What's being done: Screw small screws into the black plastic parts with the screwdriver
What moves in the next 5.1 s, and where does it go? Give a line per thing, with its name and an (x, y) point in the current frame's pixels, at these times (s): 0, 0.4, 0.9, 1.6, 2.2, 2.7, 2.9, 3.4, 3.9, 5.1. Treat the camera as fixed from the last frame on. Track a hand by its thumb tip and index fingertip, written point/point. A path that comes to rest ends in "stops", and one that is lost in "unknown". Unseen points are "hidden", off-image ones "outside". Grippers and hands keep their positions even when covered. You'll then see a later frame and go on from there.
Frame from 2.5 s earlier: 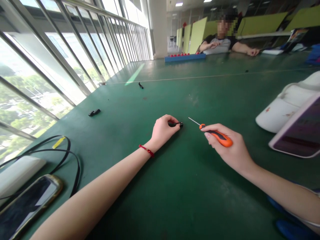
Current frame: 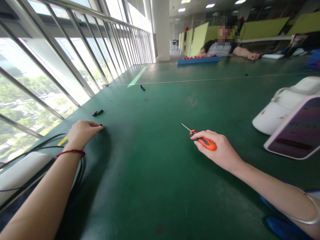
orange and black screwdriver: (202, 139) (202, 140) (202, 140) (201, 141) (204, 140) (222, 137) (225, 143) stops
small black plastic part: (101, 125) (99, 127) (100, 127) (100, 127) (108, 120) (181, 132) stops
left hand: (105, 127)/(99, 127) (99, 127)/(94, 128) (100, 128)/(95, 129) (103, 126)/(98, 127) (113, 122)/(109, 122) (185, 134)/(186, 133) stops
right hand: (197, 144)/(192, 142) (196, 144)/(192, 142) (196, 145)/(192, 142) (195, 145)/(191, 143) (196, 143)/(193, 141) (212, 137)/(213, 134) (213, 141)/(215, 142) stops

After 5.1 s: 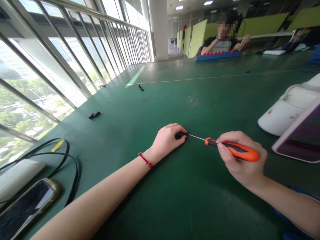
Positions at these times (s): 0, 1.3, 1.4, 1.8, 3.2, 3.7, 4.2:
orange and black screwdriver: (230, 147) (227, 138) (229, 149) (228, 151) (224, 141) (228, 149) (224, 143)
right hand: (218, 145)/(219, 146) (217, 147)/(231, 129) (215, 148)/(228, 128) (214, 147)/(223, 132) (214, 149)/(226, 128) (213, 146)/(216, 135) (214, 146)/(220, 133)

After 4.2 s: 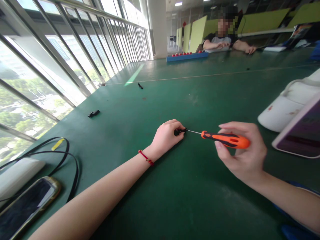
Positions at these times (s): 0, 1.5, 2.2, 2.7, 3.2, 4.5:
right hand: (214, 142)/(220, 129) (215, 144)/(226, 123) (214, 141)/(220, 125) (213, 141)/(218, 127) (213, 139)/(214, 133) (213, 141)/(223, 124)

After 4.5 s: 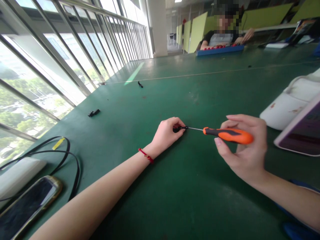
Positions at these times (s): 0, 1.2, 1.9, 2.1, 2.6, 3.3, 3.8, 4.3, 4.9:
orange and black screwdriver: (226, 134) (226, 146) (227, 135) (226, 141) (223, 137) (229, 140) (227, 140) (225, 139) (223, 144)
left hand: (183, 130)/(185, 129) (182, 130)/(185, 130) (183, 130)/(185, 129) (183, 131)/(185, 129) (186, 131)/(181, 121) (182, 129)/(184, 129) stops
right hand: (214, 139)/(225, 122) (212, 143)/(220, 123) (214, 143)/(229, 117) (213, 141)/(217, 128) (210, 136)/(210, 132) (216, 137)/(219, 136) (214, 137)/(218, 138) (213, 138)/(215, 137) (209, 142)/(216, 126)

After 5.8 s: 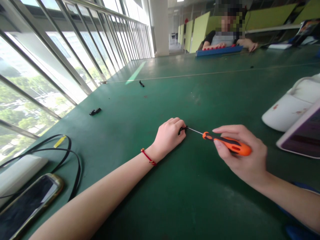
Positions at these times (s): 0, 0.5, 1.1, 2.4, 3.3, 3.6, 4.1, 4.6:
right hand: (213, 142)/(216, 133) (214, 143)/(223, 124) (214, 141)/(215, 129) (211, 145)/(213, 132) (215, 145)/(221, 128) (214, 144)/(219, 129) (212, 144)/(213, 134) (214, 144)/(219, 127)

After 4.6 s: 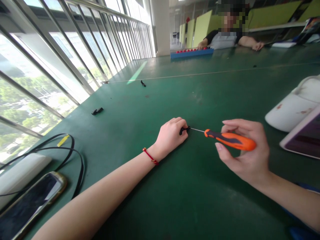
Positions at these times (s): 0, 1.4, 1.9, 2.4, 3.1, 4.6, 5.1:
orange and black screwdriver: (229, 139) (215, 139) (216, 139) (215, 136) (215, 135) (212, 139) (211, 139)
small black plastic part: (184, 130) (181, 127) (182, 126) (182, 128) (183, 131) (100, 119) (100, 118)
left hand: (183, 131)/(187, 131) (185, 127)/(185, 128) (186, 125)/(185, 126) (201, 137)/(198, 135) (190, 131)/(188, 132) (98, 117)/(95, 117) (101, 119)/(96, 119)
right hand: (216, 144)/(222, 127) (204, 143)/(203, 137) (205, 142)/(203, 136) (204, 140)/(201, 134) (206, 139)/(202, 134) (204, 144)/(200, 139) (204, 145)/(199, 140)

